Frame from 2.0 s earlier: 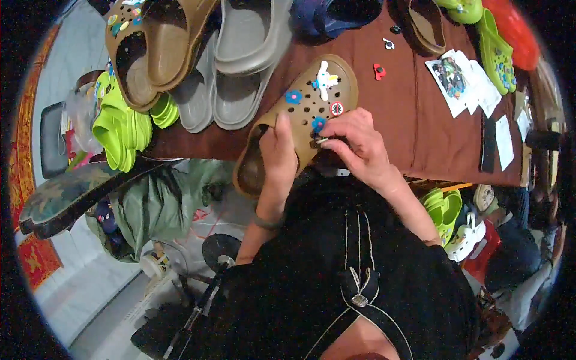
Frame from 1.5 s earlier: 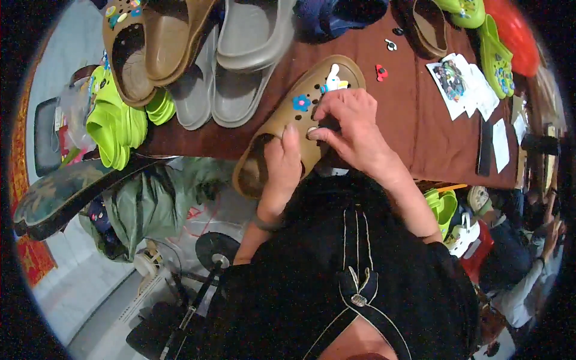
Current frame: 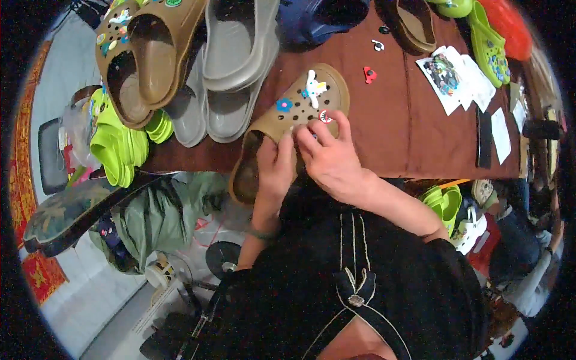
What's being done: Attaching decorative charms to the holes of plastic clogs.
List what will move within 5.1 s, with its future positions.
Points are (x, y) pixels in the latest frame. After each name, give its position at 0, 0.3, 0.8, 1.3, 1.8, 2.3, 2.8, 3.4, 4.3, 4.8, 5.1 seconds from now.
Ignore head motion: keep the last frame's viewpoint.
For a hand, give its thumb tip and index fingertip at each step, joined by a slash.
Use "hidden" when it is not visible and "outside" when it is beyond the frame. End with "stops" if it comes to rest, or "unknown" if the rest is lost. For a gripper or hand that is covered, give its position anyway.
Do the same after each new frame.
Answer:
small round gray charm: (295, 131) (296, 129) (297, 125) (352, 108) (300, 129) (378, 89) stops
red and white baseball charm: (369, 75) (369, 75) (369, 75) (369, 75) (369, 75) (369, 75) (369, 75) (369, 75) (373, 78) (312, 109) (307, 108)
left hand: (285, 132)/(290, 122) (284, 137)/(289, 123) (292, 125)/(288, 116) (293, 126)/(290, 118) (288, 125)/(289, 115) (294, 132)/(291, 111) (303, 138)/(296, 114) (305, 134)/(300, 110) (306, 136)/(302, 113) stops
right hand: (309, 158)/(304, 144) (311, 165)/(306, 154) (321, 139)/(303, 131) (359, 113)/(356, 107) (302, 135)/(302, 122) (383, 88)/(387, 80) (326, 104)/(333, 79) (319, 101)/(318, 74) (368, 86)/(373, 73) (326, 120)/(320, 106) (324, 118)/(318, 106)

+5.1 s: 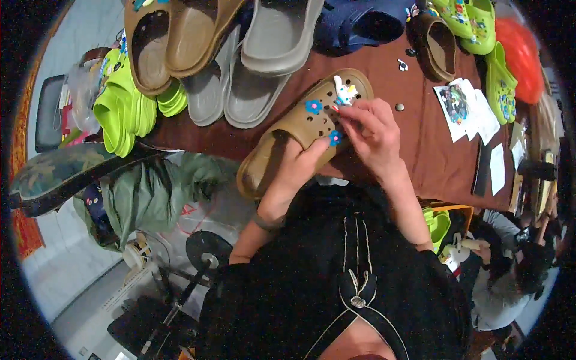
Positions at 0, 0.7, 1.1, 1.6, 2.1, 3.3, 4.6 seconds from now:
small round gray charm: (400, 107) (400, 107) (400, 107) (400, 107) (395, 109) (320, 140) (315, 127)
red and white baseball charm: (336, 109) (320, 119) (321, 117) (326, 121) (325, 121) (324, 121) hidden
left hand: (327, 137)/(327, 113) (325, 137)/(327, 122) (322, 140)/(323, 121) (319, 137)/(319, 122) (317, 133)/(314, 119) (302, 129)/(314, 133) (305, 121)/(315, 114)
right hand: (346, 122)/(345, 110) (345, 147)/(328, 122) (342, 144)/(325, 124) (416, 115)/(418, 106) (395, 108)/(399, 103) (329, 143)/(328, 134) (326, 128)/(327, 117)

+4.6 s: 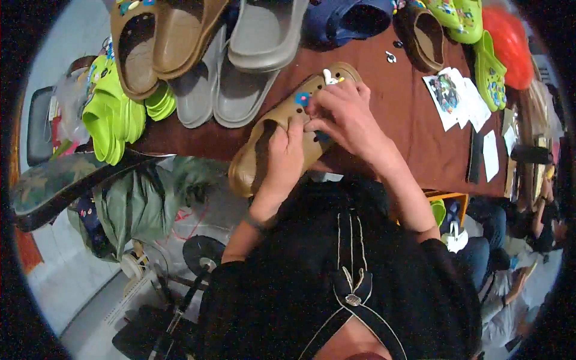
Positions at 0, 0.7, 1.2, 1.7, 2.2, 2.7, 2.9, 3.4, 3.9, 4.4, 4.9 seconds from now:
small round gray charm: (306, 122) (313, 122) (308, 124) (315, 124) (322, 123) (317, 126) (315, 128) (310, 130) hidden hidden hidden
red and white baseball charm: hidden (319, 111) (320, 112) (311, 108) (316, 110) (302, 106) (307, 111) (310, 120) (319, 119) stops
small white and green charm: (391, 57) (391, 57) (391, 57) (391, 57) (391, 57) (391, 57) (391, 57) (386, 61) (383, 89) (325, 103) (323, 108)
left hand: (295, 116)/(305, 109) (289, 110)/(309, 123) (298, 111)/(305, 129) (301, 119)/(299, 119) (310, 120)/(309, 110) (301, 123)/(294, 114) (306, 119)/(305, 108) (299, 117)/(300, 106) (313, 125)/(314, 110) (318, 129)/(320, 111) (315, 131)/(318, 113)
right hand: (317, 123)/(317, 111) (324, 127)/(324, 117) (324, 147)/(319, 124) (309, 141)/(306, 125) (332, 130)/(325, 125) (310, 135)/(307, 116) (363, 89)/(362, 86) (383, 61)/(389, 54) (382, 93)/(381, 84) (337, 108)/(332, 99) (337, 116)/(329, 105)

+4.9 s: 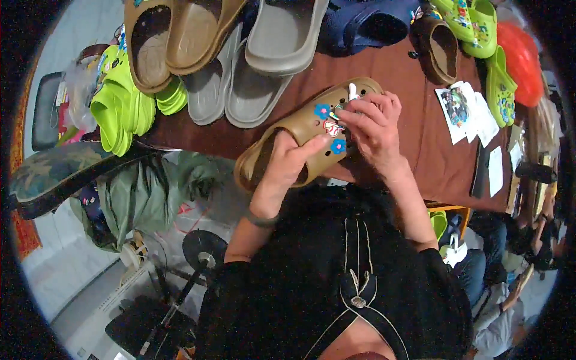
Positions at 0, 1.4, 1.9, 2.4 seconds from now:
brown clog with charms: (311, 132) (317, 143) stops
red and white baseball charm: (333, 129) (334, 139) stops
small white and green charm: (335, 115) (341, 128) hidden hidden
left hand: (327, 137)/(330, 119) (327, 147)/(328, 128) stops
right hand: (349, 124)/(341, 113) (344, 118)/(332, 86) (346, 122)/(337, 91) (349, 132)/(332, 101)

